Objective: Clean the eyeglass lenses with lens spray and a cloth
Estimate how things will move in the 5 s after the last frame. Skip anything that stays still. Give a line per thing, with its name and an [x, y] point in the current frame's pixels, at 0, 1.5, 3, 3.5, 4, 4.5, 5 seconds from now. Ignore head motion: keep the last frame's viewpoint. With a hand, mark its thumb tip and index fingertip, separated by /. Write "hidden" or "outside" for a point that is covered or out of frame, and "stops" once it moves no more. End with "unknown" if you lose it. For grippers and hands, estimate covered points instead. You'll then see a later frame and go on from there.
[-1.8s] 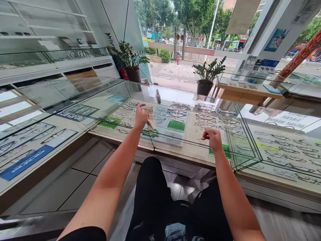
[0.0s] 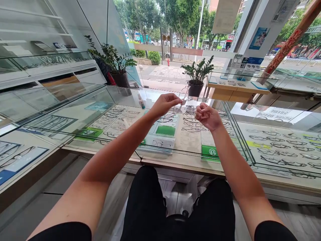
thin-framed eyeglasses: [184, 104] [192, 101] [191, 100] [195, 102] [195, 100] [185, 99] [191, 101]
left hand: [183, 101]/[180, 103] [193, 101]/[188, 106] [193, 103]/[188, 106] [196, 106]/[191, 109] [195, 105]/[191, 108] [189, 97]/[184, 102] [192, 103]/[189, 106]
right hand: [201, 111]/[207, 110] [192, 105]/[203, 107] [200, 102]/[204, 103] [196, 104]/[200, 100] [199, 106]/[202, 93] [201, 108]/[203, 98] [187, 110]/[188, 104]

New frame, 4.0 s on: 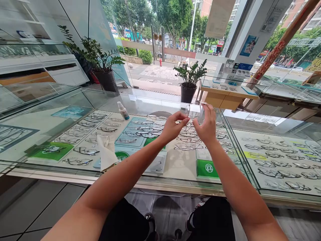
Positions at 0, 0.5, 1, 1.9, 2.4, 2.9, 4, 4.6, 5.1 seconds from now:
thin-framed eyeglasses: [191, 112] [180, 111] [187, 113] [194, 114] [197, 114] [199, 111] [188, 113] [199, 111] [199, 112]
small lens spray bottle: [123, 111] [123, 111] [123, 111] [123, 111] [122, 110] [132, 95] [176, 118] [158, 106] [144, 109]
left hand: [192, 119]/[186, 122] [185, 111]/[179, 114] [189, 117]/[184, 119] [158, 102]/[150, 94] [141, 103]/[135, 107] [140, 94]/[137, 95] [180, 108]/[180, 117] [157, 94]/[160, 104] unknown
right hand: [196, 118]/[200, 104] [198, 120]/[200, 109] [182, 124]/[183, 117] [190, 118]/[186, 116] [191, 117]/[189, 117] [194, 115]/[189, 115] [188, 116]/[183, 123] [197, 110]/[190, 115] [198, 110]/[191, 114]

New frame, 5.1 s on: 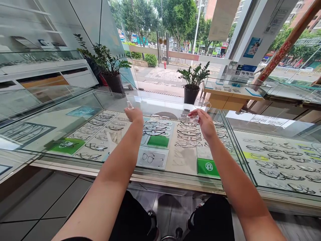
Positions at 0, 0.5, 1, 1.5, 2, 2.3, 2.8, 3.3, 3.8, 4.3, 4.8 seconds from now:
thin-framed eyeglasses: [199, 111] [198, 109] [199, 109] [201, 110] [203, 109] [203, 109] [209, 106] [197, 111] stops
beige cleaning cloth: [113, 141] [113, 141] [113, 141] [115, 145] [112, 144] [147, 128] [186, 118] [188, 126] [187, 128] stops
small lens spray bottle: [147, 108] [132, 110] stops
right hand: [197, 109]/[191, 113] [196, 109]/[190, 113] [197, 109]/[191, 113] [198, 108]/[192, 112] [200, 107]/[194, 111] [200, 107]/[193, 112] [206, 104]/[199, 108] [200, 107]/[193, 112] [194, 110]/[187, 112] [196, 110]/[189, 111] [196, 109]/[190, 112]

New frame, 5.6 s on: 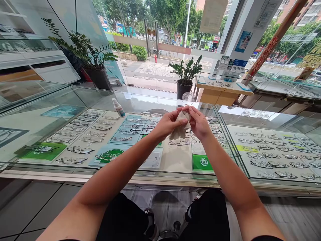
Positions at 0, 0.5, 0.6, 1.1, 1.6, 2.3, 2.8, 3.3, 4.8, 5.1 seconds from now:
thin-framed eyeglasses: [188, 106] [187, 107] [187, 107] [185, 107] [184, 107] [183, 108] [182, 108] [181, 107] [182, 107] [185, 108]
left hand: [189, 121]/[189, 114] [190, 122]/[189, 109] [190, 124]/[189, 111] [192, 127]/[189, 121] [192, 124]/[189, 118] [191, 121]/[187, 120] [188, 115]/[185, 118] [185, 110]/[180, 123] [188, 116]/[184, 121] [189, 119]/[188, 122]
right hand: [188, 107]/[184, 111] [188, 107]/[184, 112] [188, 106]/[184, 112] [186, 108]/[183, 113] [185, 109]/[181, 114] [184, 109]/[179, 114] [185, 110]/[175, 112] [184, 110]/[175, 112] [184, 110]/[175, 114] [185, 110]/[180, 113]

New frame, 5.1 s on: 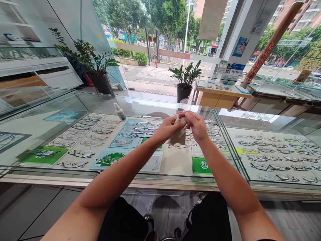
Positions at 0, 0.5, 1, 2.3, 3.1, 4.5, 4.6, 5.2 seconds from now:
thin-framed eyeglasses: [184, 112] [190, 111] [186, 111] [199, 105] [198, 108] [186, 110] [186, 110] [182, 112]
beige cleaning cloth: [178, 133] [175, 122] [176, 121] [186, 119] [175, 111] [171, 108] stops
left hand: [189, 122]/[187, 125] [173, 107]/[174, 109] [173, 106]/[177, 107] [182, 119]/[183, 119] [170, 107]/[171, 105] [165, 114]/[170, 106] [165, 117]/[171, 107] [175, 112]/[177, 112]
right hand: [185, 113]/[179, 116] [192, 108]/[186, 112] [185, 113]/[180, 114] [200, 105]/[195, 104] [196, 108]/[191, 110] [183, 119]/[180, 125] [185, 118]/[181, 124] [182, 121]/[179, 126]

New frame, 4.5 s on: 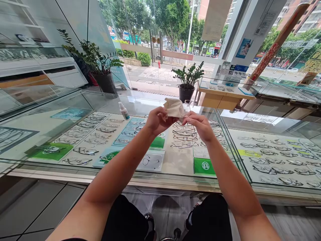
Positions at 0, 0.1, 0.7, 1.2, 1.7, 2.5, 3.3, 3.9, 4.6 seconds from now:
thin-framed eyeglasses: [189, 110] [189, 111] [185, 112] [185, 111] [186, 112] [186, 114] [185, 116] [184, 116] [180, 116]
beige cleaning cloth: [174, 108] [175, 108] [174, 108] [176, 106] [180, 107] [181, 113] [182, 114] [183, 114] [181, 119]
left hand: [168, 113]/[173, 106] [168, 117]/[174, 107] [178, 111]/[180, 112] [183, 112]/[178, 113] [183, 113]/[177, 101] [185, 113]/[182, 106] [186, 115]/[183, 114] [188, 118]/[186, 118] [182, 109]/[179, 120]
right hand: [186, 119]/[182, 125] [187, 118]/[184, 124] [185, 120]/[182, 126] [183, 120]/[180, 127] [183, 120]/[180, 126] [183, 120]/[181, 128] [184, 120]/[183, 127] [184, 120]/[183, 128] [177, 125]/[176, 134]

